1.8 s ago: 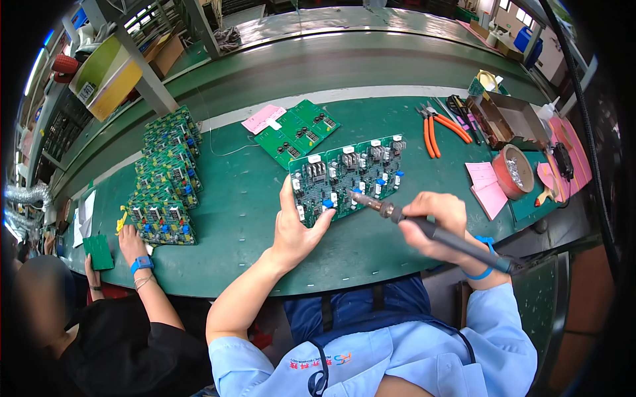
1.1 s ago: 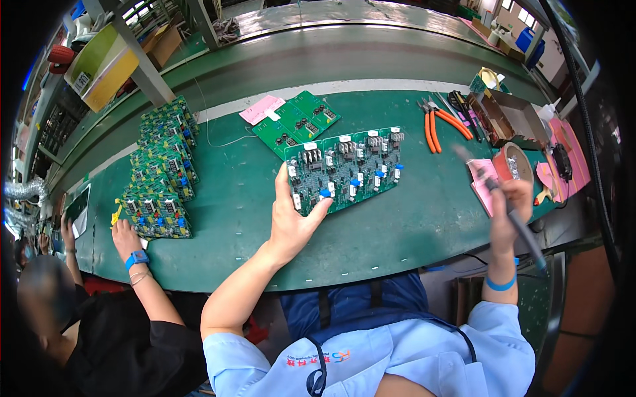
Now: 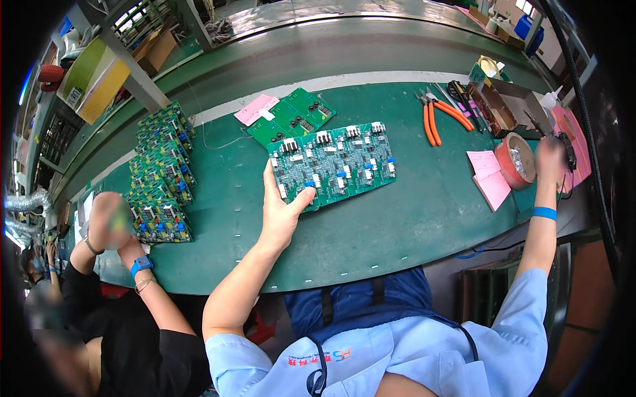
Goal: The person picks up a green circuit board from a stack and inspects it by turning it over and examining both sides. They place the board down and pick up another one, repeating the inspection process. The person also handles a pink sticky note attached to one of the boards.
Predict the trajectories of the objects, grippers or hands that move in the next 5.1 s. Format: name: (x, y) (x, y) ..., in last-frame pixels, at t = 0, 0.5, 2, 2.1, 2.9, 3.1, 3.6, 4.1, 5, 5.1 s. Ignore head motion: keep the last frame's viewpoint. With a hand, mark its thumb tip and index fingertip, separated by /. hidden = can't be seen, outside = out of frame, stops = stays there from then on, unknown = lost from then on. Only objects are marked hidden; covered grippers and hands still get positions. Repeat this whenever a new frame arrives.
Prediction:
black soldering iron: (553, 144) (548, 141) (537, 134) stops
left hand: (313, 190)/(280, 155) (308, 186)/(283, 157) (281, 168)/(276, 152) (280, 168)/(275, 153) (293, 175)/(290, 167) (293, 175)/(290, 168) (293, 177)/(284, 161) (294, 179)/(281, 161) (290, 177)/(285, 164) (291, 177)/(285, 164)
right hand: (559, 143)/(548, 137) (555, 141)/(546, 134) (398, 141)/(375, 144) (398, 141)/(374, 144) (393, 146)/(370, 152) (393, 146)/(370, 152) (384, 159)/(369, 150) unknown

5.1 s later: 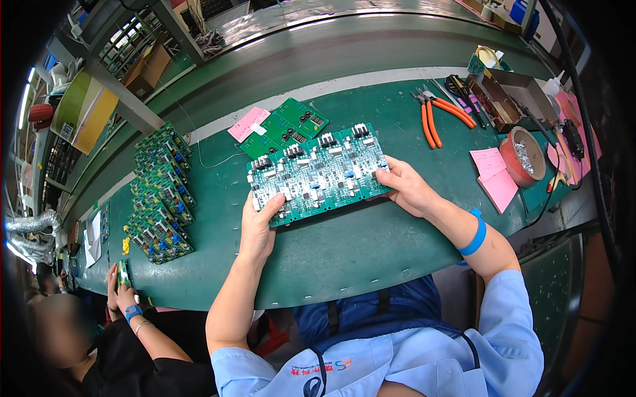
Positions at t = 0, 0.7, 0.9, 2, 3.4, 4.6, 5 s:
right hand: (377, 169)/(361, 163) (376, 170)/(361, 161) (377, 170)/(361, 162) (377, 167)/(361, 165) (374, 168)/(359, 163) (383, 157)/(358, 163) (386, 152)/(358, 162)

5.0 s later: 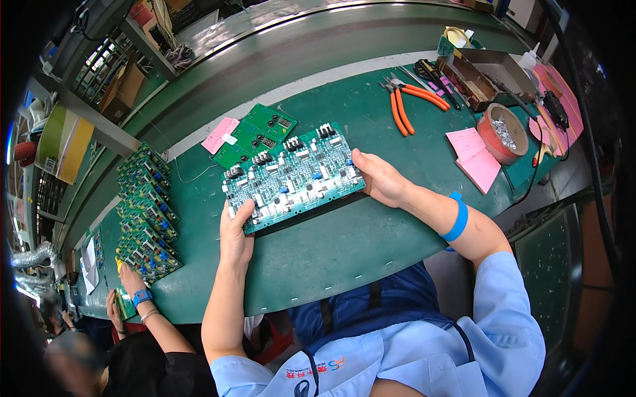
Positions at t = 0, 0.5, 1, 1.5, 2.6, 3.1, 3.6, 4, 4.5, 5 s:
large green circuit board panel: (292, 179) (292, 178) (290, 176) (284, 173) (287, 175) (289, 180) (342, 217) (338, 212) (336, 208) (335, 208)
left hand: (250, 201)/(248, 186) (250, 201)/(248, 185) (250, 202)/(243, 184) (247, 208)/(237, 186) (247, 208)/(245, 187) (247, 214)/(249, 191) (298, 244)/(305, 230) (284, 226)/(289, 200) (276, 225)/(276, 192) (278, 224)/(276, 192)

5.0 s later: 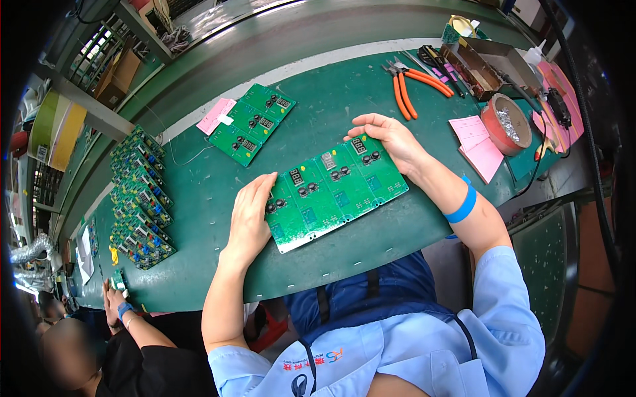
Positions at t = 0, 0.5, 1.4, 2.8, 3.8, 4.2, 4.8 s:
large green circuit board panel: (334, 192) (330, 188) (330, 186) (327, 189) (325, 191) stops
left hand: (275, 208)/(273, 175) (265, 201)/(269, 169) (281, 201)/(273, 172) (285, 202)/(271, 166) (282, 200)/(268, 165) (288, 199)/(271, 164) (283, 189)/(281, 163)
right hand: (364, 124)/(353, 122) (363, 118)/(350, 118) (354, 131)/(351, 125) (322, 234)/(307, 206) (340, 238)/(331, 215) (364, 215)/(328, 178) (368, 207)/(321, 158)

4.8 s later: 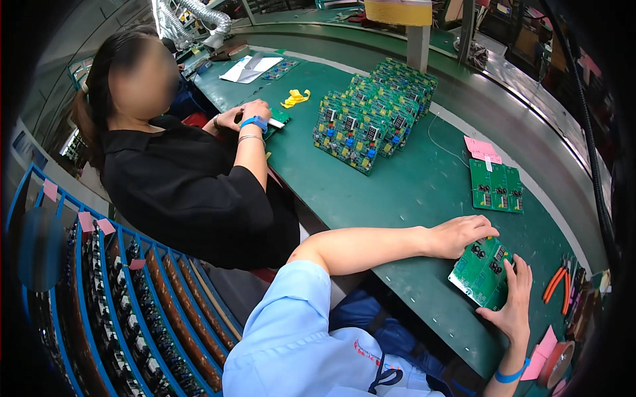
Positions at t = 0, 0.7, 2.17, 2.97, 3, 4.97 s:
large green circuit board panel: (487, 275) (501, 268) (476, 283) stops
left hand: (472, 245)/(495, 235) (473, 239)/(496, 216) (473, 243)/(477, 236) stops
right hand: (483, 313)/(509, 261) (495, 308)/(524, 262) (462, 321)/(482, 280) stops

